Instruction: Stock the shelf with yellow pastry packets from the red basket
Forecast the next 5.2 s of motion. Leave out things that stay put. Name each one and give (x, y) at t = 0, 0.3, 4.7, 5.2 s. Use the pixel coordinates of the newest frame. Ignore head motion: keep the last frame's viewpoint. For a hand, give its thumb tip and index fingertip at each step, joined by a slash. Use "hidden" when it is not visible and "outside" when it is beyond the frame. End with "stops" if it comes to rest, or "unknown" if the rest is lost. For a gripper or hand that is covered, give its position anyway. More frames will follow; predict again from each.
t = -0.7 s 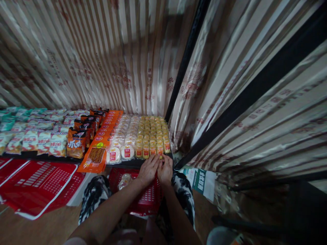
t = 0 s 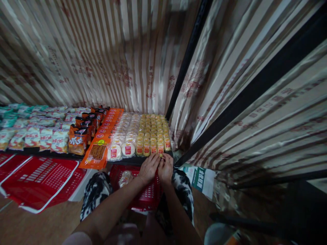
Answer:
yellow pastry packet: (161, 157) (158, 162) hidden (152, 165)
left hand: (158, 166)/(161, 159) (157, 172)/(159, 164) (137, 188)/(140, 191) (147, 176)/(152, 169)

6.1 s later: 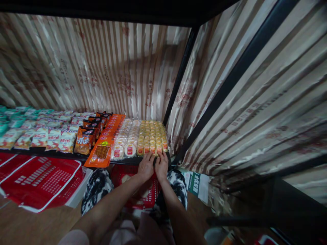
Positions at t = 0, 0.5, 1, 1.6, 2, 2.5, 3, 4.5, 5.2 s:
yellow pastry packet: (155, 156) (159, 154) (160, 156) (160, 156) (160, 155) (161, 154) (162, 153) (164, 149) (166, 149)
left hand: (152, 163)/(156, 156) (158, 158)/(159, 152) (159, 158)/(161, 154) (160, 158)/(162, 154) (159, 154)/(161, 147) (159, 153)/(162, 147) (161, 153)/(164, 146) (163, 148)/(165, 146) (165, 147)/(168, 143)
right hand: (160, 158)/(158, 153) (160, 159)/(159, 154) (161, 161)/(158, 156) (163, 160)/(160, 154) (162, 159)/(162, 152) (164, 158)/(163, 151) (164, 158)/(163, 150) stops

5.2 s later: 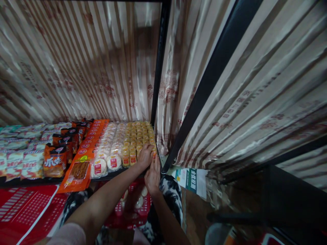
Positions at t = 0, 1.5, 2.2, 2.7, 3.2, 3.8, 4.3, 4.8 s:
yellow pastry packet: (153, 154) (147, 156) stops
left hand: (152, 152)/(155, 147) (146, 161)/(139, 152) (144, 160)/(143, 149) (144, 161)/(145, 152) (134, 166)/(133, 157) (134, 161)/(134, 156) (135, 160)/(134, 152) (136, 156)/(137, 153)
right hand: (151, 169)/(153, 156) (149, 166)/(152, 156) (151, 169)/(152, 156) (150, 168)/(150, 156) (149, 170)/(146, 158) stops

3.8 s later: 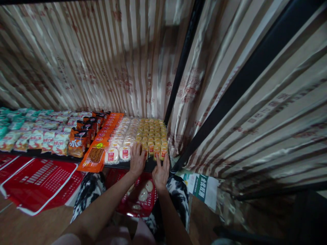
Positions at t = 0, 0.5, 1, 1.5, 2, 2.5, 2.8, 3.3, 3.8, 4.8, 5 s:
left hand: (145, 155)/(145, 150) (146, 155)/(146, 147) (148, 151)/(149, 149) (149, 150)/(149, 148) (148, 153)/(147, 145) (139, 157)/(136, 148) (141, 154)/(134, 145) (145, 154)/(140, 144) (144, 158)/(143, 148) (145, 164)/(146, 156) (143, 167)/(146, 159)

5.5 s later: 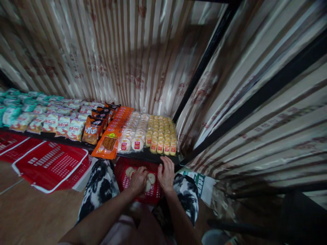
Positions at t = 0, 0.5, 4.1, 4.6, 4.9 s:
round white pastry packet with red label: (151, 179) (143, 186) (132, 176) stops
left hand: (144, 177)/(149, 174) (138, 201)/(135, 199) (126, 180)/(128, 174) stops
right hand: (162, 165)/(161, 157) (149, 180)/(146, 177) (137, 177)/(135, 175) (137, 175)/(136, 173) (135, 175)/(135, 173)

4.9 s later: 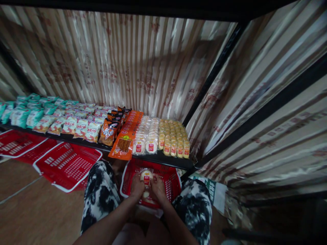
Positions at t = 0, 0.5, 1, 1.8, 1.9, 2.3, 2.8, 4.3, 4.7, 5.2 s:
round white pastry packet with red label: (146, 178) (146, 176) (148, 171) (151, 154) (151, 154) (151, 151) (152, 150) (153, 150) hidden hidden
left hand: (141, 182)/(142, 175) (140, 181)/(140, 172) (142, 175)/(139, 163) (146, 161)/(149, 153) (146, 161)/(149, 152) (146, 161)/(150, 153) (146, 165)/(151, 157) (140, 155)/(143, 149) (164, 146)/(166, 140) (174, 138)/(173, 133)
right hand: (151, 177)/(149, 176) (152, 176)/(151, 174) (153, 172)/(152, 167) (156, 155)/(155, 153) (156, 154)/(155, 152) (156, 151)/(155, 150) (154, 156)/(156, 147) (159, 154)/(159, 148) (177, 142)/(178, 137) (175, 135)/(178, 131)

